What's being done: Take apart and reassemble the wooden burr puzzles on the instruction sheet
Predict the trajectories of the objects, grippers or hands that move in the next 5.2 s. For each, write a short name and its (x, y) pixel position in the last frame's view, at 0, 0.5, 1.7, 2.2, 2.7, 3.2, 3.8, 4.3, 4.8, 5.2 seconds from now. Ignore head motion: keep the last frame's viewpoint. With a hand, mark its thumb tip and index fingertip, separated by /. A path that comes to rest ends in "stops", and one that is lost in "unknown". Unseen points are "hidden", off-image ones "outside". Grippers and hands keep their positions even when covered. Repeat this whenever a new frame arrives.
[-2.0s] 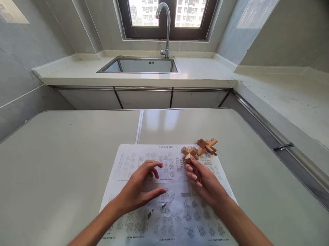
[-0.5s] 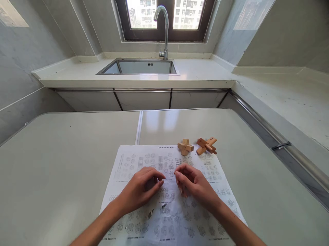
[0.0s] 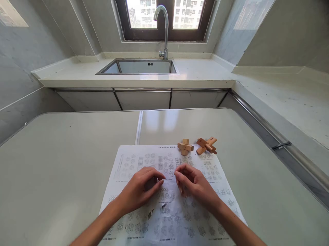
flat brown puzzle piece with oval slot: (207, 146) (207, 146) (207, 146) (207, 146) (207, 146) (207, 146) (209, 146) (190, 158) (170, 176) (170, 172)
right hand: (175, 171)/(176, 178) (176, 171)/(177, 177) (176, 170)/(177, 177) (175, 170)/(177, 177) (175, 170)/(177, 177) (195, 155)/(192, 164) (211, 149)/(213, 155) (188, 169)/(193, 186) (175, 187)/(181, 203) (176, 177)/(179, 194)

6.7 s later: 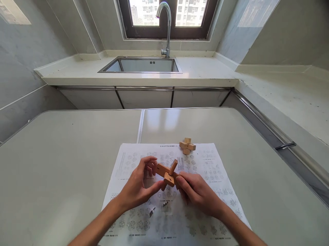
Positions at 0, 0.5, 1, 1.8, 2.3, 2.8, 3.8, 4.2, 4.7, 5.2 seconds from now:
flat brown puzzle piece with oval slot: (168, 174) (161, 188) (161, 190) (159, 177) (158, 180) (157, 178) (159, 187) (158, 190) (158, 192) (154, 194)
flat brown notched puzzle piece: hidden hidden hidden (173, 161) (171, 169) (171, 169) (171, 170) (169, 168) stops
flat brown notched puzzle piece: hidden hidden hidden (157, 185) (157, 183) (159, 174) (160, 185) (161, 188) stops
left hand: (163, 181)/(157, 162) (167, 218)/(169, 167) (166, 214)/(169, 169) (164, 201)/(164, 170) (162, 201)/(163, 180) (161, 196)/(163, 178) (154, 203)/(165, 184) (153, 206)/(165, 187) (150, 208)/(166, 188) (150, 201)/(162, 189)
right hand: (177, 177)/(183, 193) (173, 190)/(181, 207) (175, 192)/(183, 210) (180, 169)/(176, 171) (177, 175)/(178, 180) (176, 176)/(178, 179) (176, 176)/(177, 171) (172, 185)/(167, 175) (170, 186)/(166, 181) (171, 186)/(168, 181)

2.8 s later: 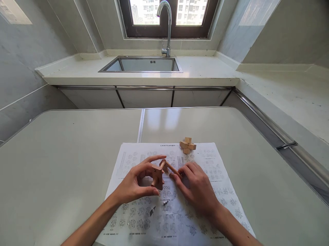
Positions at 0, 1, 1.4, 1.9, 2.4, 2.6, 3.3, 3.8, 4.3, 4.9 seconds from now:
flat brown puzzle piece with oval slot: (157, 177) (159, 185) (158, 188) (158, 191) (154, 192) (150, 189) (153, 185) (152, 183) (151, 183) (149, 185)
flat brown notched puzzle piece: (159, 173) (161, 184) (161, 186) (162, 187) (163, 187) (164, 185) (165, 182) stops
left hand: (161, 194)/(163, 176) (154, 201)/(165, 183) (153, 204)/(166, 186) (150, 206)/(167, 187) (150, 199)/(162, 188) (151, 192)/(159, 186) (153, 183)/(163, 179) (154, 182)/(163, 179) (152, 180)/(162, 177) (150, 182)/(159, 179)
right hand: (176, 175)/(178, 178) (177, 175)/(177, 170) (172, 184)/(167, 173) (170, 185)/(166, 180) (171, 185)/(168, 180) (171, 185)/(168, 179) (172, 184)/(169, 177) (172, 183)/(170, 177) (171, 182)/(170, 177) (170, 184)/(169, 179)

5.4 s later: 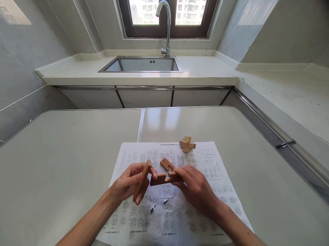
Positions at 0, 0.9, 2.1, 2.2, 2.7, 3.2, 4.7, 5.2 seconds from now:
flat brown puzzle piece with oval slot: (142, 181) (152, 164) (157, 174) (156, 173) (154, 175) (134, 161) (125, 161) (125, 161)
flat brown notched puzzle piece: (169, 166) (169, 166) (166, 173) (165, 173) (160, 175) (140, 158) (131, 155) (131, 155)
flat brown notched puzzle piece: (166, 178) (177, 161) (172, 170) (171, 170) (167, 173) (146, 153) (137, 149) (137, 149)
left hand: (145, 175)/(153, 178) (153, 164)/(152, 156) (163, 176)/(163, 161) (167, 181)/(167, 163) (169, 185)/(170, 164) (148, 157)/(143, 145) (166, 182)/(170, 178) (166, 181)/(170, 179)
right hand: (175, 180)/(172, 175) (185, 165)/(186, 171) (178, 174)/(179, 177) (177, 174)/(177, 176) (176, 176)/(172, 174) stops

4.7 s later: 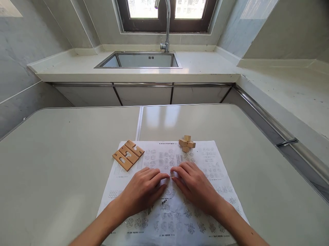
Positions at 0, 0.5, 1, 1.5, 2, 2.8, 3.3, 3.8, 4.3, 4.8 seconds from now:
light wooden block burr puzzle: (187, 143) (187, 143) (187, 143) (187, 143) (187, 143) (187, 143) (187, 143) (187, 143) (185, 144) (177, 153)
left hand: (165, 183)/(169, 179) (165, 182)/(168, 180) (164, 182)/(168, 180) (164, 183)/(169, 180) (165, 182)/(169, 179) (164, 183)/(168, 180) (165, 182)/(169, 179) (165, 182)/(168, 180) (164, 182)/(168, 181) (163, 179)/(164, 168)
right hand: (175, 176)/(171, 175) (175, 176)/(171, 174) (175, 176)/(171, 174) (176, 176)/(171, 174) (176, 176)/(171, 174) (176, 176)/(171, 174) (176, 176)/(171, 174) (187, 163)/(183, 148) (188, 161)/(182, 149) (189, 168)/(178, 158)

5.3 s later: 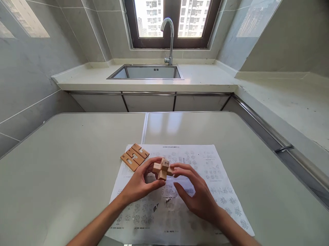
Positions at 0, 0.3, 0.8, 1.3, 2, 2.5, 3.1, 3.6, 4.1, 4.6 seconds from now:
light wooden block burr puzzle: (163, 169) (166, 178) (166, 175) (164, 177) (167, 182) (174, 188) (169, 177) (171, 174) (182, 162) (181, 163)
light wooden notched block: hidden hidden hidden hidden hidden hidden (168, 184) (166, 181) (157, 162) (153, 165)
left hand: (165, 182)/(164, 160) (167, 194)/(168, 166) (170, 192)/(170, 162) (166, 187)/(169, 165) (168, 193)/(172, 170) (172, 195)/(178, 178) (176, 197)/(172, 166) (171, 188)/(170, 165) (160, 169)/(156, 153) (156, 174)/(160, 153)
right hand: (178, 183)/(172, 175) (174, 183)/(169, 178) (170, 183)/(169, 178) (172, 181)/(172, 179) (172, 187)/(174, 192) (177, 179)/(187, 202) (175, 179)/(180, 193) (177, 179)/(180, 193) (187, 165)/(187, 180) (187, 163)/(187, 179)

